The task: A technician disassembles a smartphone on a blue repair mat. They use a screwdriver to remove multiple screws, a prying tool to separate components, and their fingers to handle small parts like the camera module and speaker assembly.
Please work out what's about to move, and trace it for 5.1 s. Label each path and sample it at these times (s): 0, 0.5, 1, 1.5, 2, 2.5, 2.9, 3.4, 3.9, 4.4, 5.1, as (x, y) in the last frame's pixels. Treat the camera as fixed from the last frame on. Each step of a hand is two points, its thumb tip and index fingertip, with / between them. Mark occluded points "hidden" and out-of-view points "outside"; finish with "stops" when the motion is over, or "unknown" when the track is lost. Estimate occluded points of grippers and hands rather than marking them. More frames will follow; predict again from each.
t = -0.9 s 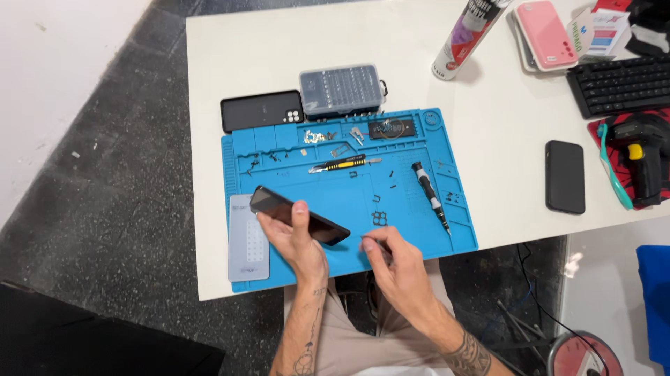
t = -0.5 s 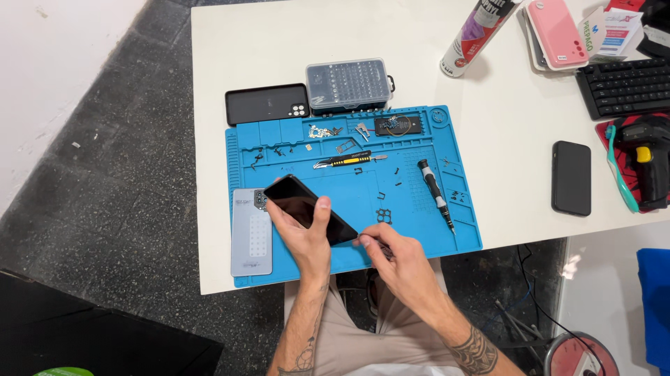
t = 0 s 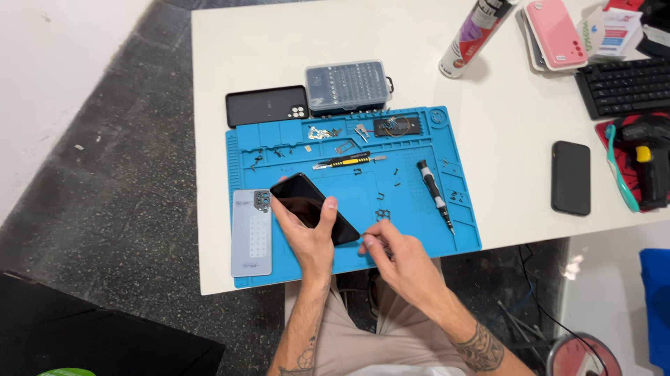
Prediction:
black plastic phone midframe: hidden hidden hidden hidden hidden hidden hidden hidden (304, 199) (315, 195) (322, 195)
small flat prying tool: (383, 248) hidden hidden hidden hidden hidden hidden (341, 233) (333, 257) (331, 254) (337, 253)
left hand: (337, 198)/(281, 180) (346, 199)/(292, 177) (324, 199)/(286, 180) (319, 198)/(288, 178) (324, 201)/(293, 179) (321, 203)/(296, 181) (320, 202)/(298, 182) (305, 201)/(294, 179) (282, 216)/(319, 178) (306, 221)/(327, 170) (309, 220)/(334, 172)
right hand: (367, 242)/(365, 246) (367, 238)/(370, 247) (356, 233)/(358, 239) (345, 222)/(349, 227) (341, 218)/(347, 221) (344, 223)/(349, 233) (343, 219)/(348, 229) (335, 243)/(337, 228) (317, 260)/(322, 253) (322, 262)/(328, 254) (328, 257)/(336, 253)

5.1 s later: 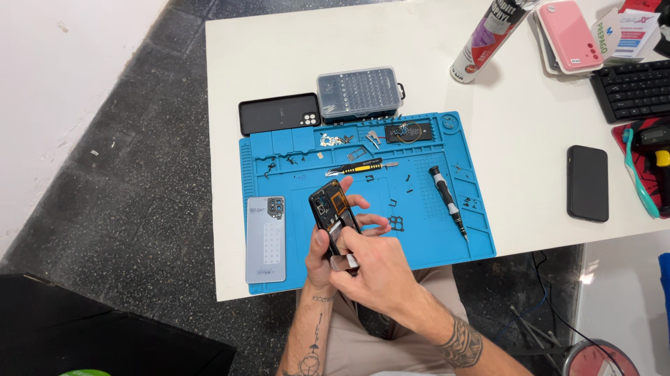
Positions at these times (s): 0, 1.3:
black smartphone: (336, 223) (352, 218)
black plastic phone midframe: (336, 204) (359, 174)
small flat prying tool: (352, 261) (377, 213)
left hand: (324, 230)/(348, 180) (352, 212)/(352, 184)
right hand: (342, 264)/(350, 261) (367, 213)/(364, 182)

